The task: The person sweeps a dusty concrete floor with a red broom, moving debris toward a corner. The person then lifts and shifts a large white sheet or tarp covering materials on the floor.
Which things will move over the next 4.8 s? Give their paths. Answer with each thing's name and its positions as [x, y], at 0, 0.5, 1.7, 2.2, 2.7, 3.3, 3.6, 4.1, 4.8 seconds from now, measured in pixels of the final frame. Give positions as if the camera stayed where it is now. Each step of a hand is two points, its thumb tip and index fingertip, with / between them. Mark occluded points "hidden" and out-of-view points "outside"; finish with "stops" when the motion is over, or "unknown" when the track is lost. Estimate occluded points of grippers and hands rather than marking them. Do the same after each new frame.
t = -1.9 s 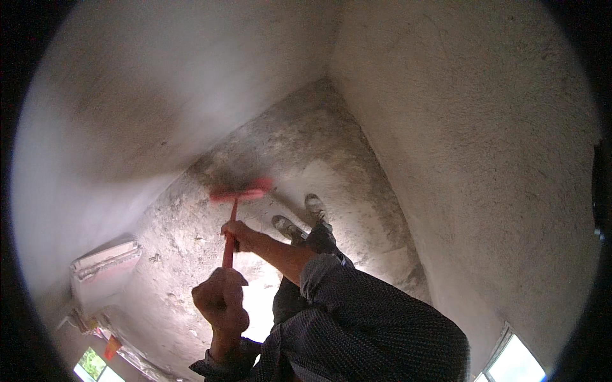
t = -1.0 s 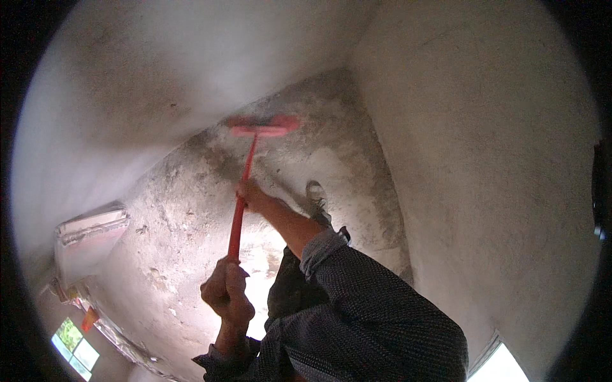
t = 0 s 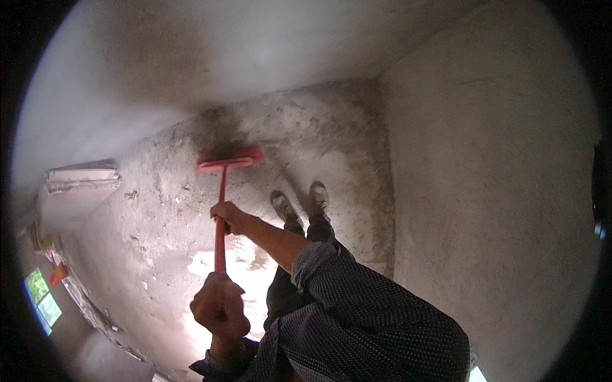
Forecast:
red broom: [222, 193] [301, 184] [354, 184] [246, 235] [300, 234] [181, 281] [211, 283] [221, 278] [212, 245]
left hand: [228, 283]/[235, 298] [300, 336]/[293, 322] [336, 288]/[336, 286] [334, 348]/[326, 347] [270, 337]/[268, 332] [232, 352]/[230, 356] [228, 381]/[227, 379] [208, 354]/[218, 357] [205, 348]/[208, 345]
right hand: [210, 212]/[217, 215] [291, 189]/[298, 194] [332, 188]/[336, 193] [239, 242]/[245, 244] [299, 229]/[304, 232] [192, 284]/[197, 285] [219, 277]/[225, 281] [233, 278]/[238, 276] [235, 236]/[239, 239]

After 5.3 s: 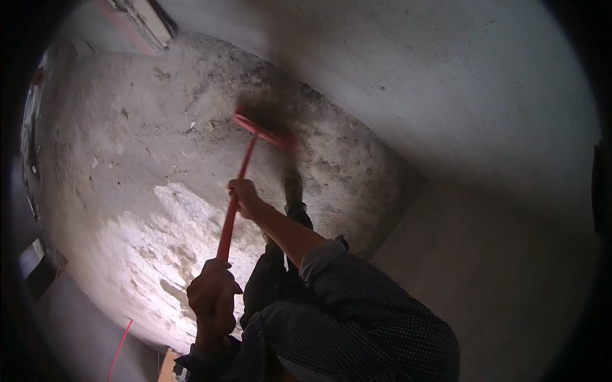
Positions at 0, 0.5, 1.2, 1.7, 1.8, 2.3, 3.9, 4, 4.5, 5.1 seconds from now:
red broom: [244, 168] [306, 146] [241, 126] [234, 132] [212, 135] [286, 169] [165, 195] [145, 190] [234, 169] [150, 90]
left hand: [237, 289]/[239, 292] [234, 265]/[229, 278] [249, 291]/[246, 297] [239, 245]/[238, 256] [255, 263]/[248, 268] [215, 298]/[215, 303] [154, 297]/[156, 302] [161, 306]/[159, 313] [160, 281]/[165, 286] [103, 166]/[106, 182]
right hand: [232, 184]/[235, 189] [281, 167]/[287, 172] [228, 166]/[232, 172] [223, 164]/[227, 168] [205, 167]/[210, 172] [277, 187]/[282, 192] [180, 208]/[184, 211] [153, 207]/[158, 210] [243, 179]/[247, 183] [163, 128]/[165, 131]

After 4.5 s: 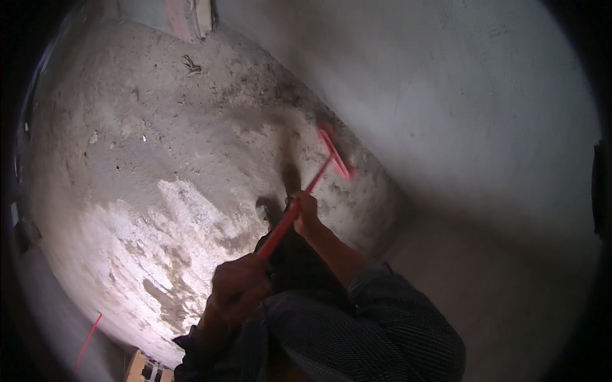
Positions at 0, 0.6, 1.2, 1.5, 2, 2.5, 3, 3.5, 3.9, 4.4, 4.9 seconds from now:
red broom: [313, 184] [228, 81] [242, 82] [188, 107] [239, 248] [338, 276] [225, 198] [205, 205] [270, 242] [194, 194] [321, 233]
left hand: [263, 286]/[258, 292] [232, 148]/[228, 169] [193, 105]/[205, 122] [233, 152]/[235, 156] [342, 338]/[349, 336] [430, 312]/[431, 316] [317, 244]/[316, 248] [300, 247]/[300, 252] [386, 273]/[388, 277] [278, 239]/[281, 246] [444, 257]/[444, 262]
right hand: [290, 193]/[293, 197] [215, 123]/[219, 128] [246, 118]/[252, 121] [206, 138]/[214, 138] [258, 247]/[263, 248] [362, 282]/[364, 281] [245, 199]/[249, 198] [228, 211]/[231, 210] [302, 255]/[307, 253] [210, 195]/[215, 194] [353, 251]/[359, 249]

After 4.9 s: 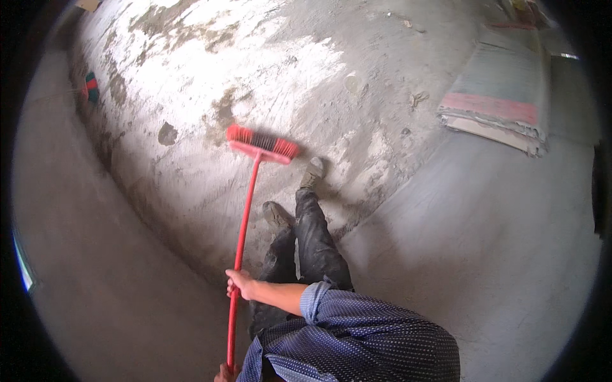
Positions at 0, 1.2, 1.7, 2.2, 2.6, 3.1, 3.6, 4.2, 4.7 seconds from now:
red broom: [244, 229] [329, 105] [309, 174] [323, 124] [303, 166] [319, 113] [315, 145] [333, 130] [376, 164]
left hand: [237, 363]/[232, 364] [300, 220]/[290, 228] [279, 311]/[271, 318] [283, 258]/[277, 266] [282, 299]/[278, 308] [286, 259]/[279, 267] [270, 263]/[263, 272] [184, 201]/[185, 189] [395, 100]/[389, 115]
right hand: [226, 268]/[230, 273] [311, 127]/[311, 136] [287, 207]/[286, 221] [299, 154]/[300, 165] [284, 201]/[285, 211] [296, 146]/[298, 159] [290, 173]/[292, 179] [289, 145]/[287, 154] [342, 159]/[340, 163]

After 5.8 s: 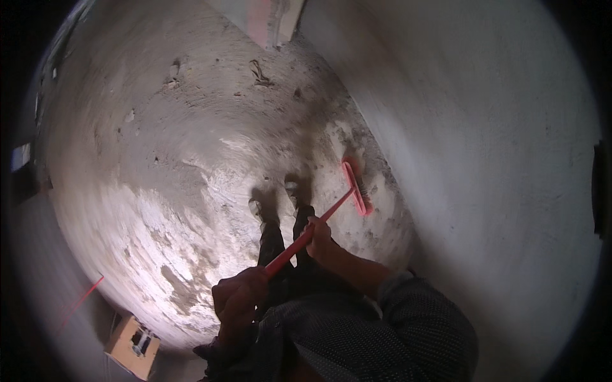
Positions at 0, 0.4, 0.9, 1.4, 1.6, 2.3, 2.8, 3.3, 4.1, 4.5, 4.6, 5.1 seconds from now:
red broom: [326, 216] [226, 190] [295, 250] [326, 268] [299, 249] [284, 275] [183, 231] [298, 196] [318, 105] [253, 82] [260, 77] [252, 90]
left hand: [251, 293]/[251, 302] [232, 327]/[223, 325] [218, 346]/[207, 347] [289, 333]/[276, 336] [288, 361]/[277, 363] [230, 337]/[223, 338] [205, 363]/[189, 359] [216, 285]/[207, 288] [229, 164]/[216, 179] [229, 218]/[205, 219] [203, 214]/[176, 222] [168, 140]/[162, 150]
right hand: [304, 215]/[307, 220] [210, 192]/[212, 197] [267, 232]/[263, 240] [293, 241]/[293, 246] [262, 227]/[263, 231] [272, 252]/[273, 255] [181, 215]/[183, 220] [287, 186]/[286, 191] [292, 126]/[291, 130] [234, 112]/[235, 118] [238, 110]/[239, 116] [239, 114]/[240, 117]

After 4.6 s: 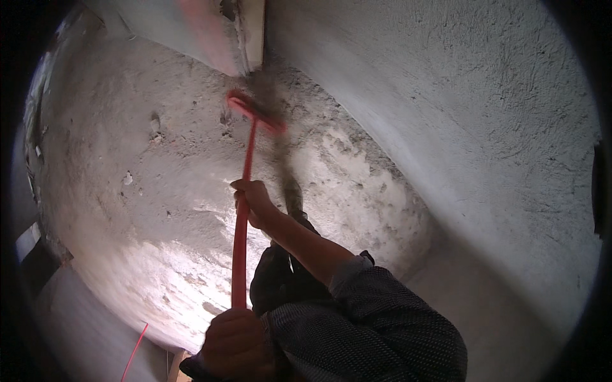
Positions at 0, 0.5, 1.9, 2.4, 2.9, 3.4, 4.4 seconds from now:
red broom: [248, 167] [242, 163] [145, 197] [214, 159] [125, 155] [160, 168] [298, 272]
left hand: [266, 347]/[249, 353] [196, 270]/[195, 278] [156, 312]/[147, 320] [155, 282]/[152, 286] [133, 256]/[124, 264] [129, 264]/[133, 274] [385, 354]/[383, 354]
right hand: [235, 183]/[238, 189] [235, 172]/[238, 175] [157, 207]/[162, 213] [233, 165]/[236, 171] [149, 172]/[155, 174] [200, 181]/[205, 182] [321, 276]/[330, 277]

